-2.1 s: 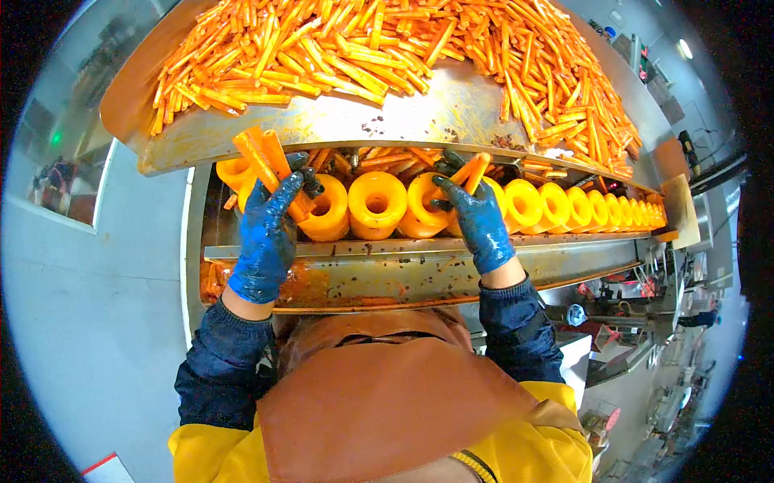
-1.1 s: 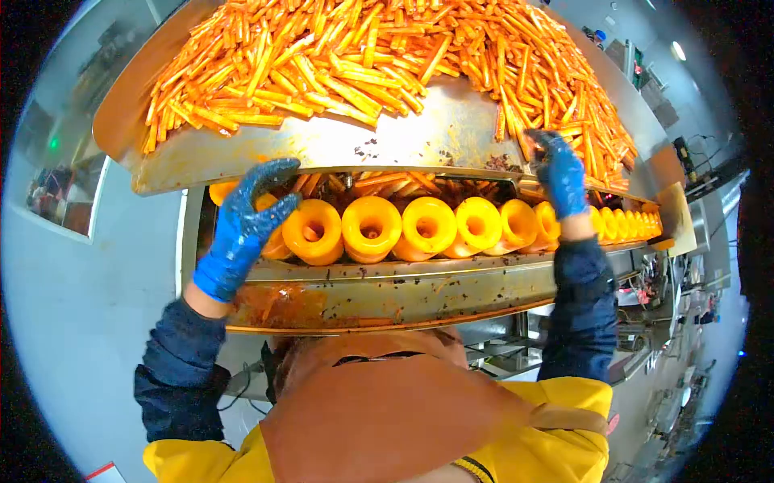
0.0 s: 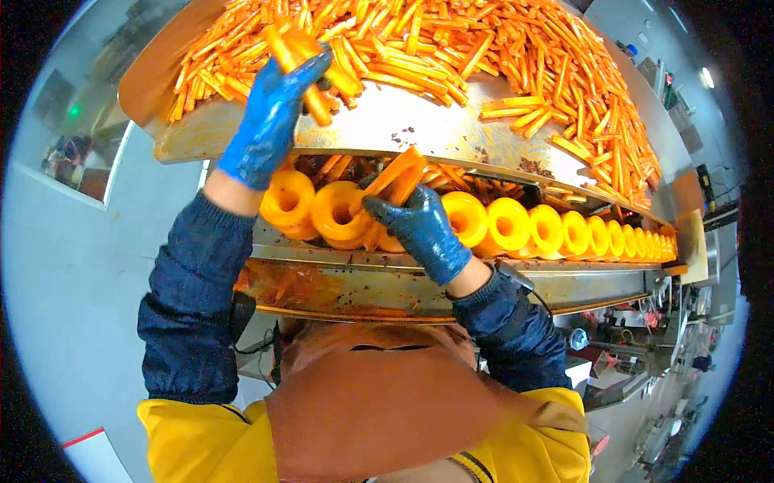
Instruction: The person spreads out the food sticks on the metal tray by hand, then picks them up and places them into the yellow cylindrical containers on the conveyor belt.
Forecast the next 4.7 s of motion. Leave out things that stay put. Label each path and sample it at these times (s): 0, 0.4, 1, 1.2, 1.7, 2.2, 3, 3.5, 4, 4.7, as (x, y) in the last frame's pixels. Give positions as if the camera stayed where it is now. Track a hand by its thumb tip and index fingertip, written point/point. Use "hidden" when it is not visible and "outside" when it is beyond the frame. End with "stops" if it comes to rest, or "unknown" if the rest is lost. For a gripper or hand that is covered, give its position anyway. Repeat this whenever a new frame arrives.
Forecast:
bunch of orange food sticks: (310, 70) (227, 162) (234, 191) (244, 192) (256, 198) (272, 171) (302, 162) (433, 186) hidden hidden
bunch of orange food sticks: (394, 184) (370, 200) (439, 205) (455, 206) (521, 201) (566, 207) hidden hidden hidden hidden
bunch of orange food sticks: hidden hidden hidden hidden hidden hidden hidden (433, 80) (433, 80) (428, 101)
left hand: (326, 59)/(325, 50) (237, 156)/(243, 139) (242, 174)/(254, 160) (240, 171)/(259, 159) (236, 181)/(257, 172) (235, 159)/(244, 151) (260, 149)/(266, 137) (439, 197)/(435, 185) (436, 176)/(432, 143) (415, 99)/(430, 83)
right hand: (372, 205)/(374, 199) (349, 200)/(353, 190) (425, 189)/(437, 170) (454, 210)/(462, 194) (527, 199)/(535, 190) (581, 215)/(587, 205) (570, 228)/(583, 214) (560, 241)/(566, 228) (584, 200)/(588, 188) (534, 124)/(527, 101)

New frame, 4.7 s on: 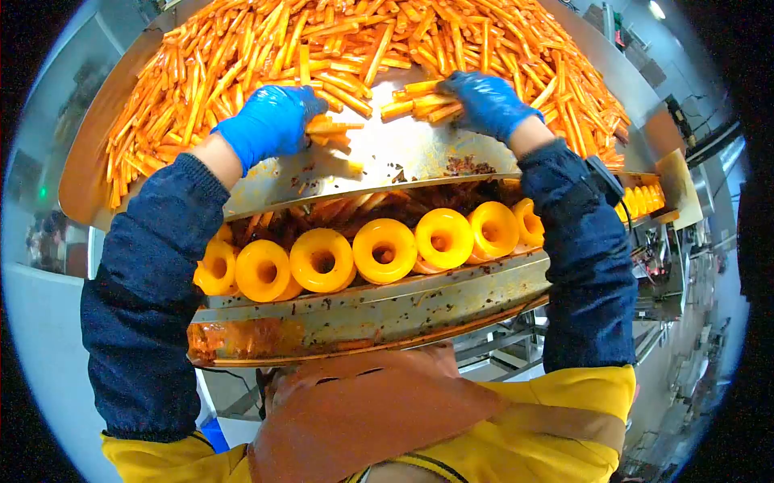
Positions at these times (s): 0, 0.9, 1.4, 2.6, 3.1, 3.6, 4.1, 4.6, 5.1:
bunch of orange food sticks: (324, 128) (180, 171) (181, 231) (229, 289) (171, 264) (196, 255) (170, 263) (201, 254) hidden
bunch of orange food sticks: (426, 103) (430, 246) (412, 241) hidden hidden hidden hidden hidden hidden
left hand: (307, 132)/(321, 108) (143, 151)/(158, 133) (139, 217)/(151, 194) (244, 288)/(239, 271) (206, 267)/(204, 248) (215, 262)/(220, 247) (182, 253)/(179, 231) (207, 260)/(208, 244) (215, 233)/(217, 193)
right hand: (458, 113)/(444, 88) (417, 231)/(414, 217) (378, 228)/(383, 204) (273, 317)/(263, 276) (314, 269)/(318, 240) (341, 275)/(338, 254) (343, 287)/(341, 267) (360, 291)/(356, 274) (509, 211)/(510, 195)

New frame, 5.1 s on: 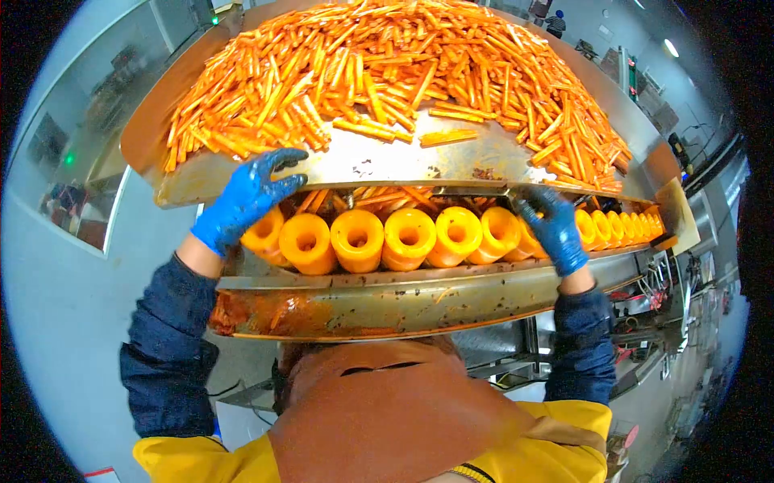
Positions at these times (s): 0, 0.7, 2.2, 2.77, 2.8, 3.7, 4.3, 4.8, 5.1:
large pile of orange food sticks: (399, 70) (440, 67) (426, 119) stops
bunch of orange food sticks: hidden hidden hidden (547, 119) (547, 119) (555, 180) (493, 227) hidden hidden
left hand: (301, 181)/(302, 157) (394, 44)/(375, 38) (361, 63)/(355, 55) (367, 56)/(367, 36) (373, 59)/(371, 37) (404, 161)/(414, 127) stops
right hand: (520, 204)/(521, 193) (505, 58)/(510, 63) (469, 68)/(475, 78) (548, 109)/(539, 94) (555, 124)/(543, 107) (538, 188)/(541, 178) (493, 235)/(486, 222) (504, 201)/(505, 188) (568, 177)/(559, 152)

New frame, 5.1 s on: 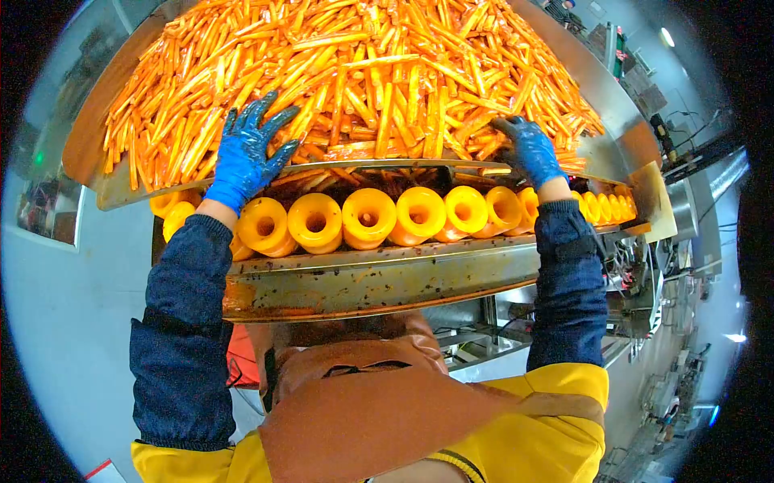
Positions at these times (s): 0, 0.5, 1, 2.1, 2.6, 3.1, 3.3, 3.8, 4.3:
bunch of orange food sticks: (502, 135) (530, 99) (420, 197) (371, 211) hidden hidden hidden hidden hidden
bunch of orange food sticks: hidden hidden hidden hidden hidden hidden (443, 76) (421, 205) (324, 201)
left hand: (294, 143)/(296, 107) (292, 143)/(295, 107) (293, 142)/(294, 108) (292, 143)/(292, 108) (292, 143)/(292, 108) (308, 144)/(303, 97) (300, 144)/(300, 100) (274, 147)/(274, 111) (276, 146)/(274, 110)
right hand: (507, 152)/(496, 122) (526, 84)/(520, 83) (411, 191)/(407, 187) (364, 198)/(361, 193) (327, 185)/(333, 168) (391, 74)/(404, 45) (434, 60)/(443, 38) (423, 170)/(416, 130) (336, 151)/(334, 114)

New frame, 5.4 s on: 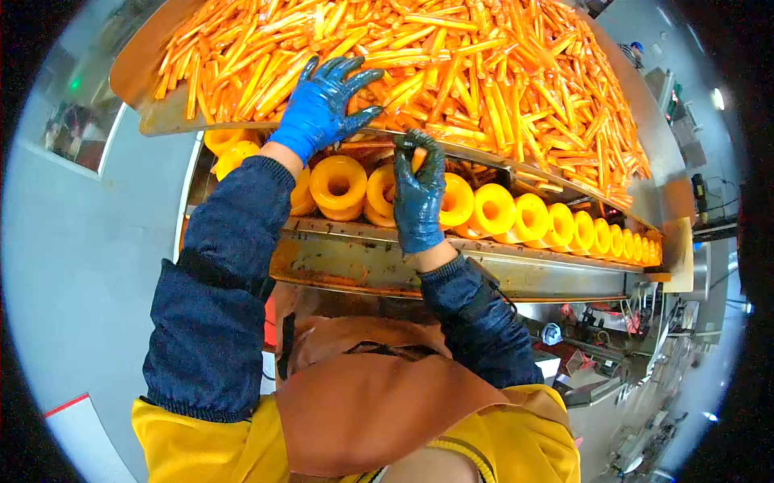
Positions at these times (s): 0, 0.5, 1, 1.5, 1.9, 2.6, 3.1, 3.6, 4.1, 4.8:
bunch of orange food sticks: hidden (499, 107) (510, 141) (479, 196) (481, 175) (432, 166) hidden hidden hidden hidden
bunch of orange food sticks: hidden hidden hidden hidden hidden hidden hidden (524, 123) (435, 181) (393, 172)
right hand: (398, 147)/(413, 130) (487, 105)/(511, 80) (523, 119)/(530, 104) (471, 182)/(479, 169) (488, 151)/(485, 137) (427, 140)/(425, 123) (477, 151)/(486, 135) (517, 134)/(528, 114) (432, 170)/(432, 156) (389, 160)/(390, 147)

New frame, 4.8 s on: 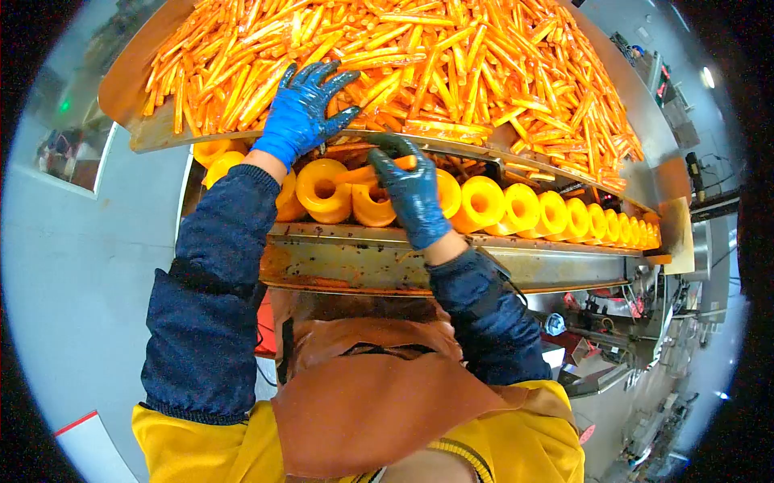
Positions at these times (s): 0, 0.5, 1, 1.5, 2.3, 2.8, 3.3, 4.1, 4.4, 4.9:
bunch of orange food sticks: hidden (535, 112) (533, 99) (582, 111) (443, 182) (416, 200) (433, 249) (440, 269) (451, 262) (432, 262)
right hand: (370, 160)/(371, 146) (538, 152)/(547, 125) (541, 100)/(538, 84) (596, 96)/(595, 88) (449, 182)/(449, 168) (419, 190)/(414, 160) (456, 255)/(446, 231) (438, 273)/(433, 267) (450, 268)/(448, 253) (438, 268)/(435, 262)

